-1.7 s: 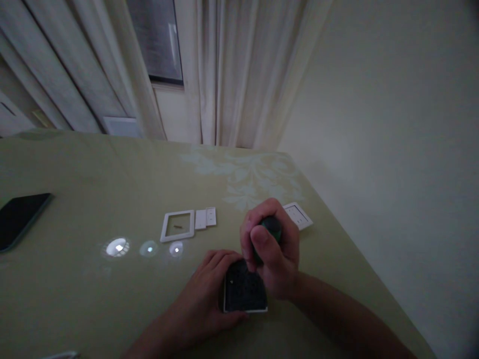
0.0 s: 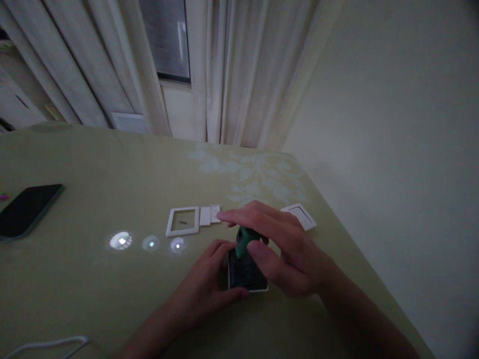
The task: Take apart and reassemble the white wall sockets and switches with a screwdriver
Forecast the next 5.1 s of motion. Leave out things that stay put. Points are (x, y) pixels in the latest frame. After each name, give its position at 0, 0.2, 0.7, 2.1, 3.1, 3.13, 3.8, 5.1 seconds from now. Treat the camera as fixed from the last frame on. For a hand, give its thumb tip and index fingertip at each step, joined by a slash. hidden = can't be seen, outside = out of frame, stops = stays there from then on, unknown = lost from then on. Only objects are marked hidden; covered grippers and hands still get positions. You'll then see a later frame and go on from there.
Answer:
right hand: (244, 249)/(219, 223) (238, 252)/(220, 218) (243, 244)/(220, 206) (238, 253)/(219, 224) (234, 253)/(221, 220) (239, 251)/(220, 217) (244, 246)/(224, 208) (236, 248)/(223, 206)

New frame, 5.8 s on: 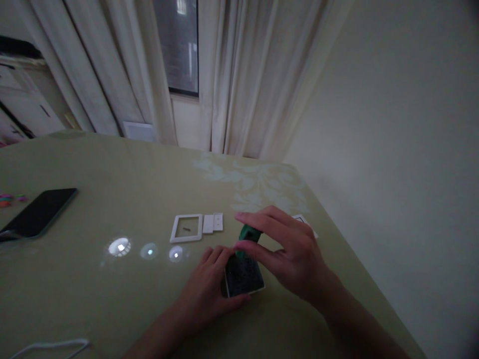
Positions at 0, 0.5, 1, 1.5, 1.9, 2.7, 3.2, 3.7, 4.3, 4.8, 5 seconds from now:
green-handled screwdriver: (247, 238) (245, 243) (244, 247) (243, 243) (248, 242) (272, 246) (265, 227) stops
black socket base in white box: (244, 274) (244, 276) (243, 277) (243, 276) (243, 276) (241, 280) (246, 295) stops
small metal screw: (186, 229) (186, 229) (186, 229) (186, 229) (186, 229) (186, 229) (193, 223) (199, 217) hidden hidden hidden
left hand: (244, 292)/(243, 255) (242, 297)/(242, 262) (243, 300)/(242, 260) (244, 302)/(243, 260) (244, 300)/(243, 259) (243, 302)/(243, 259) (187, 226)/(191, 227) (195, 224)/(196, 225) (242, 271)/(253, 278) (247, 272)/(252, 282) (250, 275)/(252, 286)
right hand: (240, 248)/(237, 218) (242, 255)/(231, 225) (249, 255)/(230, 224) (251, 252)/(232, 222) (240, 255)/(239, 235) (274, 243)/(282, 225) (282, 224)/(284, 226) (280, 224)/(280, 227) stops

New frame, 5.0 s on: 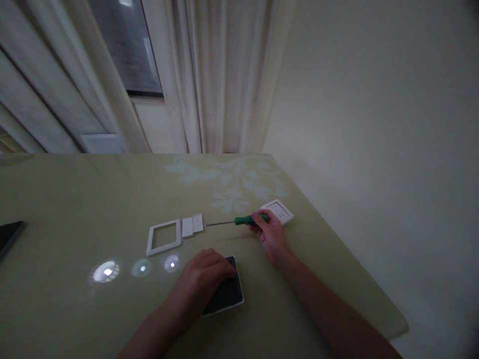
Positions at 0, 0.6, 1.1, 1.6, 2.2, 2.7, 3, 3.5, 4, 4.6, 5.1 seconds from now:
green-handled screwdriver: (241, 220) (240, 221) (240, 222) (252, 214) (253, 216) (233, 218) (231, 220) (231, 220) (226, 226) (230, 240) (217, 254)
black socket base in white box: (224, 288) (224, 288) (224, 288) (225, 279) (212, 266) (211, 264) (210, 263) (209, 262) (208, 262) (192, 256) (191, 257)
left hand: (231, 267)/(236, 275) (232, 272)/(238, 278) (234, 271)/(237, 277) (234, 300)/(240, 261) (222, 281)/(225, 245) (223, 278)/(224, 249) (225, 278)/(224, 254) (224, 279)/(222, 253) (224, 278)/(222, 247) (218, 267)/(210, 241) (219, 266)/(212, 241)
right hand: (253, 212)/(258, 215) (252, 214)/(257, 216) (252, 213)/(257, 216) (263, 209)/(267, 207) (252, 197)/(261, 189) (224, 203)/(231, 204) (223, 206)/(230, 206) (224, 206)/(231, 205) (218, 221)/(219, 216) (236, 254)/(222, 220) (226, 275)/(204, 228)

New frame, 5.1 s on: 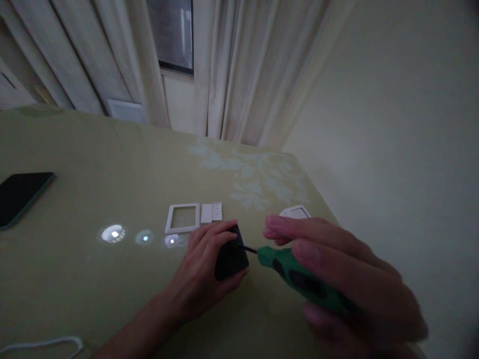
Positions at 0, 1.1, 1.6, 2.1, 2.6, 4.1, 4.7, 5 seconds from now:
green-handled screwdriver: (292, 270) (261, 232) (259, 227) (260, 224) (263, 224) (260, 223) stops
right hand: (292, 295)/(289, 237) (248, 231)/(244, 203) (255, 226)/(248, 198) (258, 223)/(252, 190) (252, 226)/(251, 193) (258, 224)/(254, 183) (254, 225)/(247, 188) (253, 227)/(249, 196)

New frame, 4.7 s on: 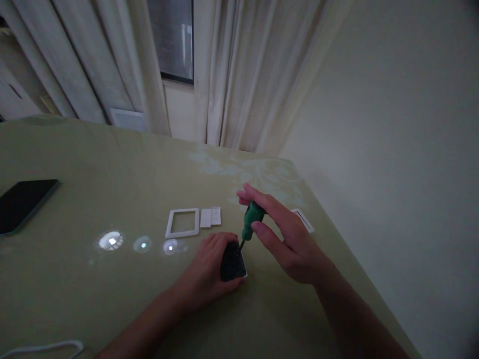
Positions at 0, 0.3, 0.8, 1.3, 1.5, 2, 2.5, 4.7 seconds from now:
green-handled screwdriver: (251, 222) (253, 223) (257, 225) (256, 228) (258, 226) (256, 228) (263, 228) (252, 227)
black socket base in white box: (232, 260) (232, 260) (232, 260) (232, 260) (232, 260) (232, 259) (232, 259) (235, 284)
plain white switch rocker: (205, 218) (205, 218) (205, 218) (205, 218) (205, 218) (205, 218) (205, 218) (229, 258)
left hand: (239, 274)/(241, 243) (239, 274)/(240, 243) (238, 274)/(241, 243) (239, 274)/(241, 243) (238, 274)/(241, 243) (239, 275)/(241, 243) (237, 274)/(239, 243) (229, 259)/(232, 234)
right hand: (250, 228)/(242, 193) (249, 229)/(245, 200) (254, 227)/(251, 203) (254, 237)/(246, 201) (256, 233)/(250, 200) (258, 231)/(249, 207) (255, 230)/(265, 215) (271, 215)/(272, 226)

